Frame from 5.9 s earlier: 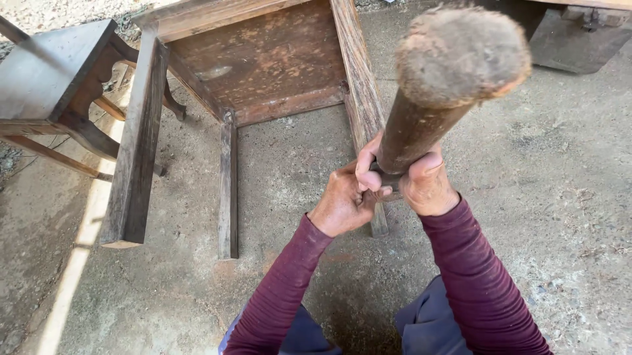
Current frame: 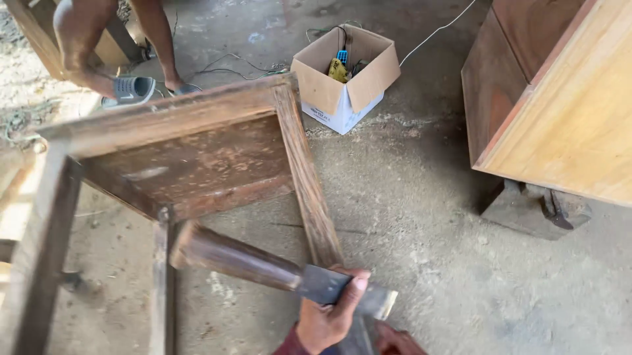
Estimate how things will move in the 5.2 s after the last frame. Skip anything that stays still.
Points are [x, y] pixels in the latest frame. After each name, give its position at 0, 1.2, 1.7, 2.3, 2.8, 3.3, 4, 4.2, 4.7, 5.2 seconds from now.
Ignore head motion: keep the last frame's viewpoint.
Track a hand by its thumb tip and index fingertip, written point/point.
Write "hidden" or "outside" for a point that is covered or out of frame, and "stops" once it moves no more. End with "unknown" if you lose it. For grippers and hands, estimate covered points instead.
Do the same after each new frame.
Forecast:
large wooden-handled chisel: [276, 273] [299, 297] [301, 300] [275, 154] [354, 93] [364, 98] [373, 129] [380, 130] [397, 147] [415, 141]
small straight-legged wooden table: [188, 192] [212, 203] [212, 199] [221, 202] [221, 202] [221, 202] [221, 202] [221, 202] [221, 202] [219, 197]
left hand: [357, 279]/[361, 273] [367, 278]/[360, 267] [373, 285]/[366, 274] [313, 180]/[313, 177] [326, 137]/[323, 127] [320, 138]/[317, 132] [319, 157]/[323, 149] [314, 159]/[325, 152] [316, 154]/[318, 148] [277, 129]/[270, 119]
right hand: [383, 331]/[380, 346] [345, 347]/[333, 310] unknown

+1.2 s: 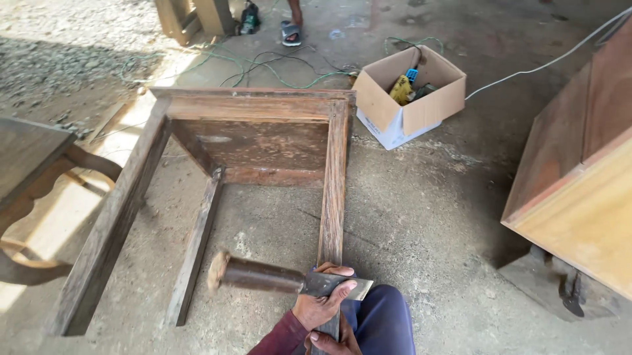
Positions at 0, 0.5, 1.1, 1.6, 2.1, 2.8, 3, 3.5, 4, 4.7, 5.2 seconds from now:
large wooden-handled chisel: [286, 281] [289, 284] [305, 148] [398, 109] [408, 115] [406, 149] [413, 153] [424, 175] [447, 172] [449, 186] [455, 182]
left hand: [351, 286]/[348, 274] [355, 294]/[353, 282] [332, 182]/[333, 178] [360, 142]/[360, 132] [355, 140]/[354, 134] [348, 159]/[354, 153] [343, 159]/[355, 155] [345, 156]/[349, 151] [316, 122]/[314, 110] [307, 125]/[297, 102] [307, 124]/[297, 100]

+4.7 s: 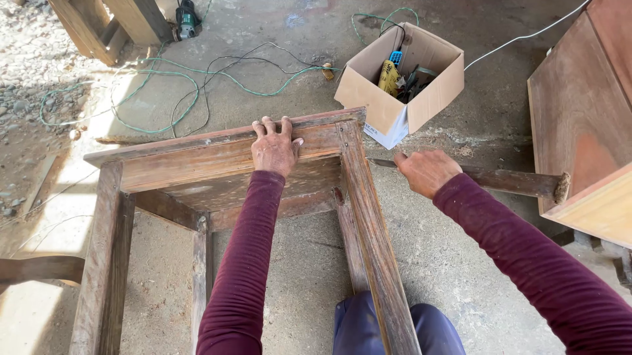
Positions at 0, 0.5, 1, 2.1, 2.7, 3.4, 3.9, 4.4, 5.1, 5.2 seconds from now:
large wooden-handled chisel: [476, 177] [485, 173] [469, 158] [466, 151] [496, 222] [437, 153] [410, 127] [372, 135] [356, 150] [354, 146]
small straight-legged wooden table: [242, 202] [240, 201] [241, 199] [241, 195] [237, 200] [271, 200] stops
left hand: [301, 140]/[284, 116] [300, 139]/[283, 114] [300, 138]/[283, 114] [300, 137]/[284, 111] [296, 136]/[280, 111] [374, 196]/[369, 184] [373, 167]/[368, 163] [363, 171]/[356, 151] [352, 176]/[350, 144] [349, 181]/[345, 149]
right hand: [412, 167]/[407, 161] [421, 160]/[418, 158] [402, 156]/[399, 150] [403, 146]/[404, 147] [423, 211]/[423, 205] [378, 190]/[382, 181] [442, 132]/[514, 101] [356, 156]/[365, 139] [340, 174]/[346, 140] [341, 176]/[346, 139]

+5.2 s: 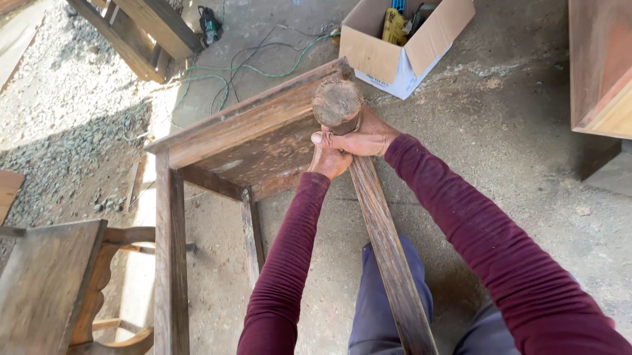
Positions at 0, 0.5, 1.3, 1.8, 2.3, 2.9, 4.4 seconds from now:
large wooden-handled chisel: [338, 113] [347, 161] [346, 162] [321, 125] [339, 200] [334, 124] [338, 157]
left hand: [350, 149]/[338, 119] [360, 194]/[350, 159] [361, 184]/[354, 152] [344, 162]/[318, 131] [358, 199]/[361, 178] [344, 147]/[339, 123] [351, 177]/[350, 152]
right hand: [316, 145]/[324, 108] [320, 197]/[322, 149] [321, 187]/[328, 136] [299, 161]/[307, 124] [321, 219]/[316, 198] [312, 147]/[322, 110] [317, 182]/[326, 132]

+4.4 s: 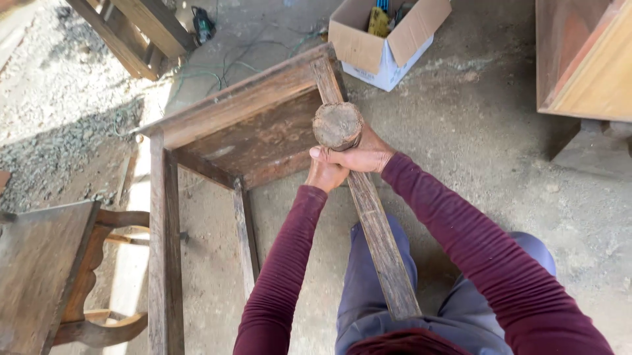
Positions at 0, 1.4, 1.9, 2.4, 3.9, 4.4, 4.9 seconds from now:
large wooden-handled chisel: [338, 134] [335, 308] [310, 152] [348, 167] [330, 335] [353, 276] [341, 321]
left hand: [351, 157]/[350, 132] [371, 274]/[377, 232] [339, 142]/[343, 133] [345, 144]/[359, 143] [374, 280]/[377, 273] [356, 226]/[366, 210] [357, 268]/[369, 249]
right hand: [317, 153]/[327, 108] [319, 301]/[337, 282] [383, 256]/[411, 218] [391, 262]/[387, 245] [397, 239]/[371, 254] [396, 238]/[369, 251] [389, 245]/[367, 263]

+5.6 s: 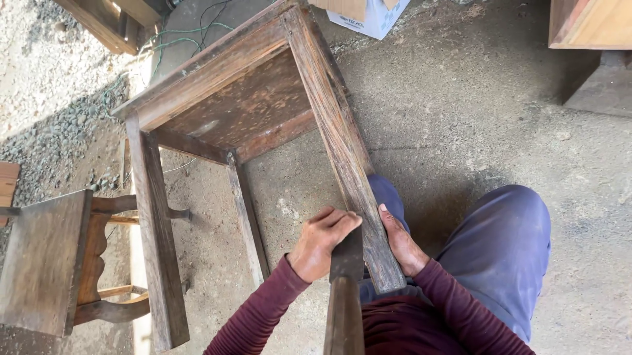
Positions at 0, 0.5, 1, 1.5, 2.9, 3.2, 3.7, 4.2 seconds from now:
large wooden-handled chisel: [345, 296] [328, 279] [314, 278] [336, 306] [336, 195] [371, 271] [369, 56] [369, 45]
small straight-legged wooden table: [241, 125] [245, 123] [237, 127] [239, 129] [238, 136] [243, 126] [227, 123] [227, 123]
left hand: [346, 243]/[357, 218] [348, 219]/[354, 199] [357, 228]/[362, 215] [365, 258]/[374, 239] [351, 174]/[351, 168] [383, 226]/[381, 207] [344, 104]/[346, 96] [332, 82]/[332, 75]
right hand: [385, 207]/[364, 220] [388, 204]/[363, 225] [383, 205]/[359, 227] [386, 208]/[363, 216] [388, 205]/[362, 226] [394, 206]/[372, 214] [387, 173]/[392, 144] [326, 67]/[335, 53]

